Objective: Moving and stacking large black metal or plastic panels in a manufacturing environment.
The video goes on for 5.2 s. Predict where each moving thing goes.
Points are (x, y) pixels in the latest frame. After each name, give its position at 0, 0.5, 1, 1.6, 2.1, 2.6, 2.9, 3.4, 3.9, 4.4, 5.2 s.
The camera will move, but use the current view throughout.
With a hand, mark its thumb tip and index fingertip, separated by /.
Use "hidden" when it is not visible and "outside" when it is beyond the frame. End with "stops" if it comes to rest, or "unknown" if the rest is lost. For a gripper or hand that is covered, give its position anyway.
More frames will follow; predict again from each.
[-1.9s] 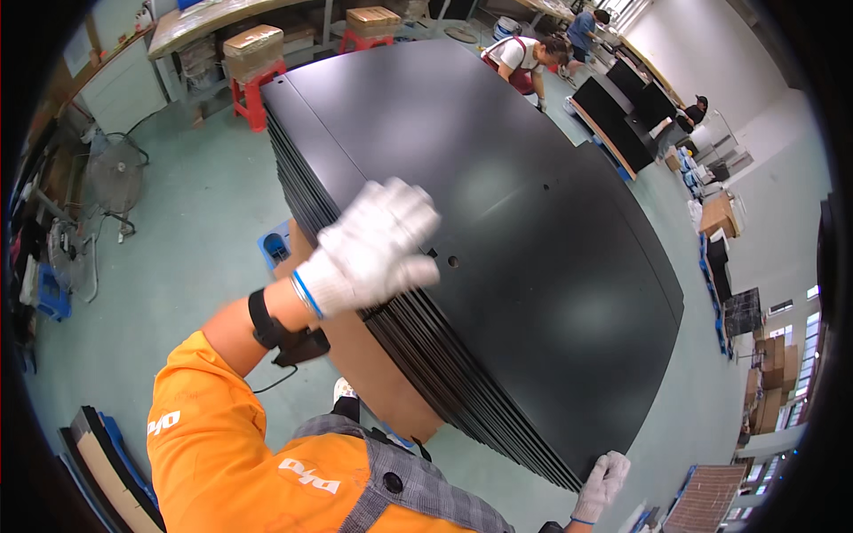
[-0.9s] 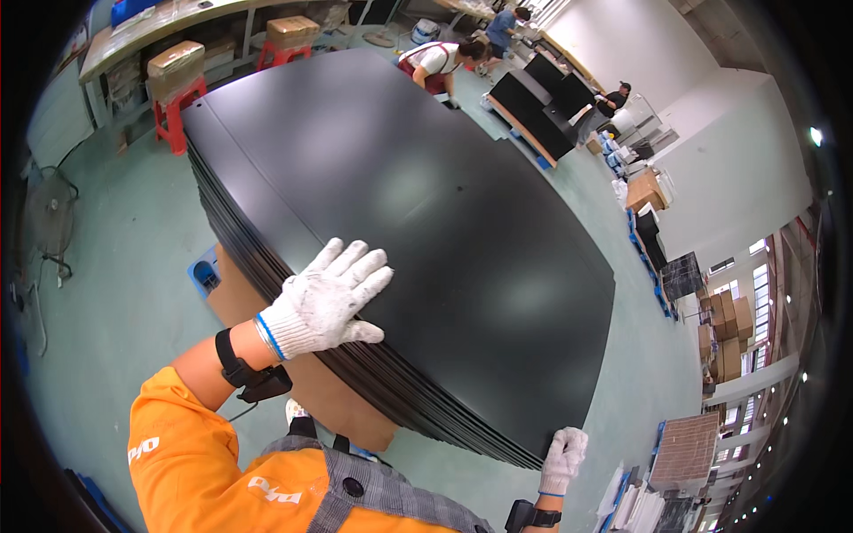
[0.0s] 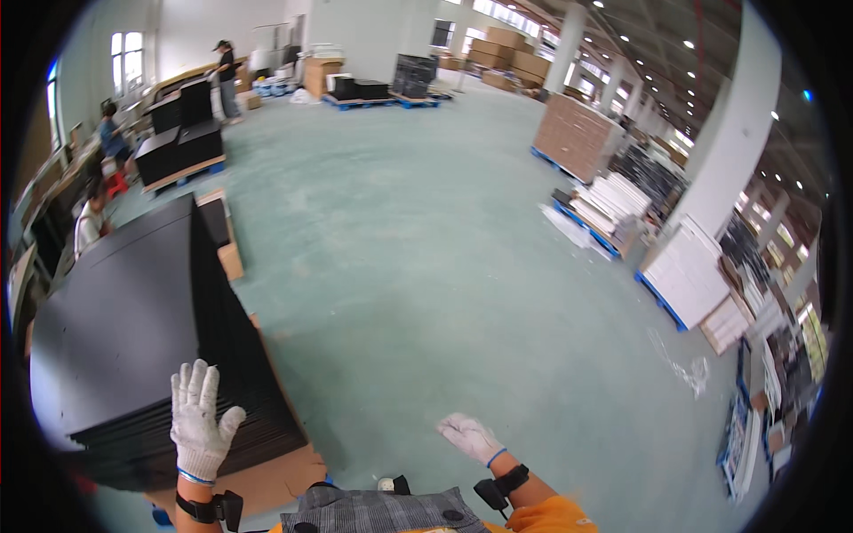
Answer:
left hand: (245, 414)/(209, 370) (363, 279)/(352, 255) (313, 221)/(304, 216) (294, 191)/(285, 194) (270, 164)/(262, 167) (261, 156)/(254, 162) (249, 167)/(242, 176) (207, 209)/(207, 218) (210, 248)/(206, 253) (209, 252)/(205, 255) (208, 243)/(209, 246)
right hand: (441, 429)/(442, 429) (445, 374)/(453, 388) (485, 382)/(488, 383) (401, 199)/(398, 200) (407, 234)/(409, 237) (368, 176)/(369, 179) (319, 148)/(322, 153) (296, 163)/(300, 164) (292, 170)/(296, 173) (286, 164)/(292, 164) (261, 182)/(266, 183)

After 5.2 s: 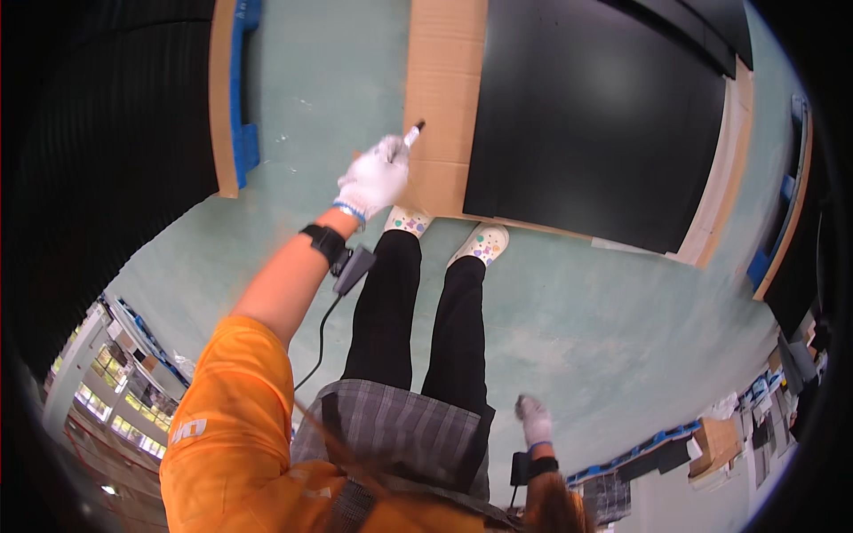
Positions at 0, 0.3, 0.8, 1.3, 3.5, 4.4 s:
white marker pen: (408, 140) (366, 255) (302, 529) (204, 493) hidden hidden
black marker cap: (420, 125) (352, 275) (276, 523) hidden (30, 256) hidden
left hand: (405, 153)/(399, 153) (434, 365)/(426, 359) (291, 526)/(256, 507) (214, 482)/(206, 476) (36, 250)/(36, 247) unknown
right hand: (520, 397)/(516, 396) (473, 388)/(489, 350) (296, 497)/(304, 478) (199, 495)/(204, 488) unknown

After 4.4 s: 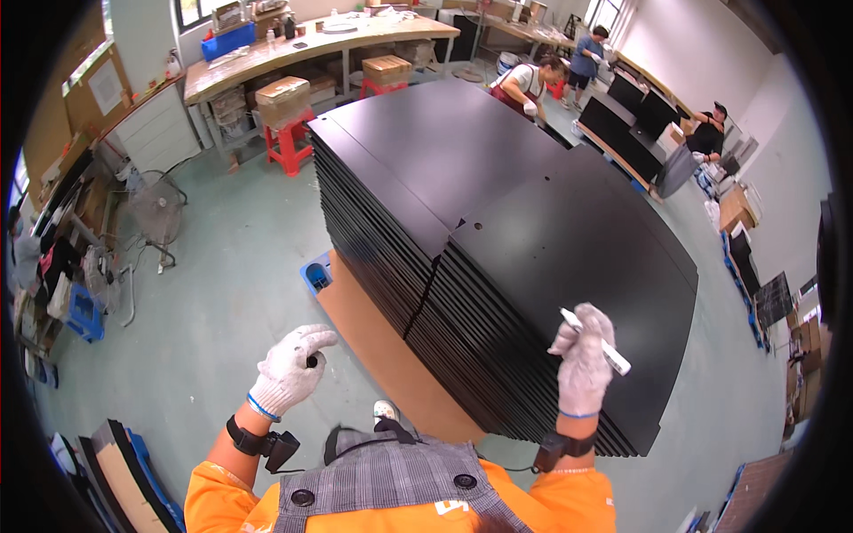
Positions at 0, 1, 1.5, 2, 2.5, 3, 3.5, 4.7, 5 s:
white marker pen: (596, 341) (528, 246) stops
left hand: (314, 355)/(331, 341) (434, 273)/(461, 261) stops
right hand: (594, 316)/(584, 307) (523, 223)/(519, 240) stops

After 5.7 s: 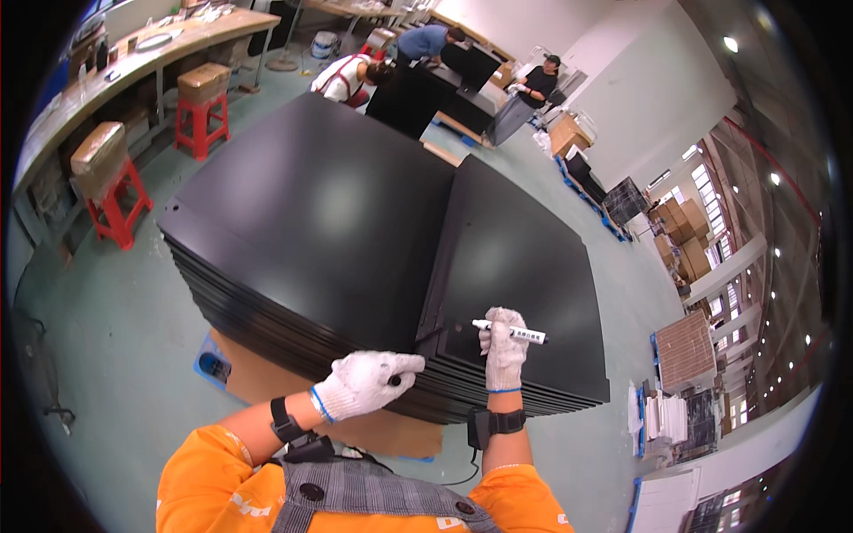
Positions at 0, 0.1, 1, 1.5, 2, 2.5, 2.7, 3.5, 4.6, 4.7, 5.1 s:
white marker pen: (512, 330) (510, 333) (569, 526) outside outside outside outside (655, 484) (659, 349) (652, 336) (635, 296)
black marker cap: (395, 380) (389, 385) (521, 506) outside outside (631, 523) (637, 522) hidden (657, 344) (649, 333) (631, 297)
left hand: (410, 378)/(418, 365) (409, 386)/(416, 373) (525, 510)/(535, 498) outside outside (624, 524)/(629, 523) (631, 525)/(634, 522) (658, 474)/(656, 476) (656, 350)/(653, 347) (652, 337)/(648, 334) (637, 300)/(630, 297)
right hand: (499, 308)/(491, 318) (498, 307)/(491, 316) (567, 515)/(563, 506) outside outside (641, 526)/(637, 525) (645, 524)/(639, 524) (658, 487)/(651, 487) (666, 350)/(661, 348) (670, 341)/(667, 337) (683, 329)/(677, 331)

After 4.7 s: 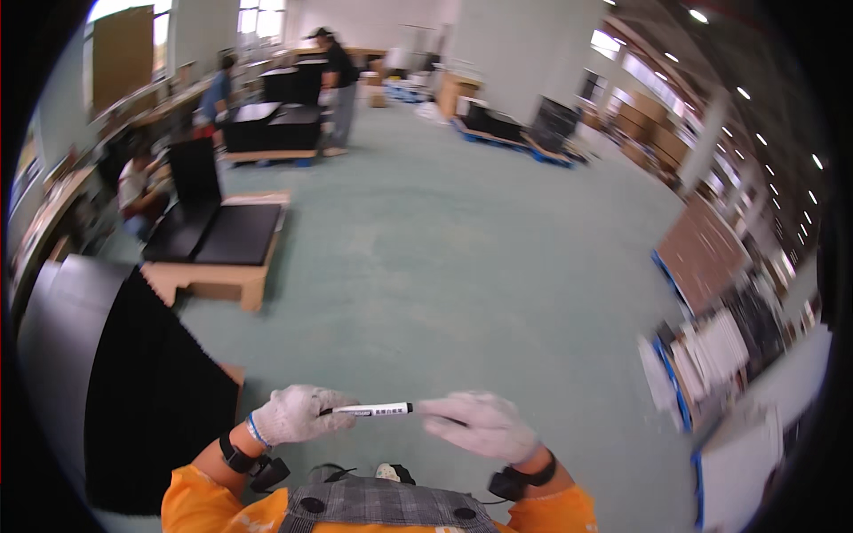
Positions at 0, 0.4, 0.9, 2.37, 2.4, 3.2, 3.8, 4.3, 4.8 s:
white marker pen: (377, 409) (308, 303) (277, 211) (297, 149) (296, 148) (284, 163) (280, 191) (268, 216) (257, 203)
black marker cap: (328, 412) (273, 315) (251, 223) (276, 158) (275, 158) (268, 175) (261, 205) (258, 227) (245, 205)
left hand: (351, 422)/(352, 406) (292, 316)/(293, 311) (266, 219)/(266, 220) (290, 153)/(285, 153) (289, 151)/(284, 151) (280, 166)/(276, 170) (281, 192)/(276, 199) (240, 201)/(241, 206) (239, 200)/(240, 208)
right hand: (429, 429)/(426, 410) (474, 377)/(447, 388) (343, 226)/(341, 235) (349, 163)/(342, 172) (350, 159)/(343, 168) (375, 89)/(364, 94) (288, 184)/(280, 187) (275, 204)/(277, 211) (263, 198)/(265, 206)

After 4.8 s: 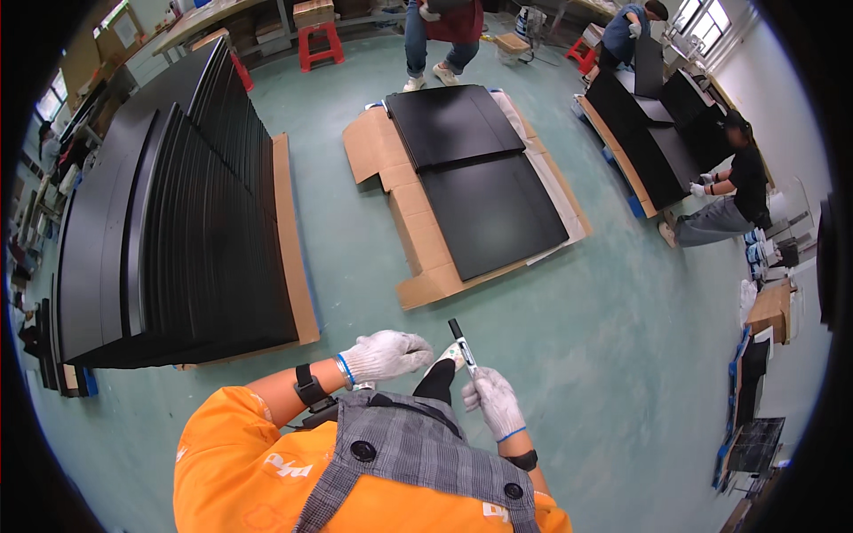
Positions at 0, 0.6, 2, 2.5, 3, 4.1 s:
white marker pen: (468, 356) (477, 304) (486, 196) (472, 176) (455, 185) (451, 193)
black marker cap: (454, 329) (452, 285) hidden (452, 188) (414, 182) (413, 187)
left hand: (428, 358)/(425, 352) (463, 287)/(447, 280) (468, 205)/(469, 203) (446, 194)/(445, 197) (415, 182)/(419, 182) (414, 188)/(419, 189)
right hand: (475, 373)/(469, 375) (491, 317)/(479, 320) (474, 184)/(472, 190) (471, 169)/(469, 176) (454, 178)/(449, 181) (446, 186)/(447, 190)

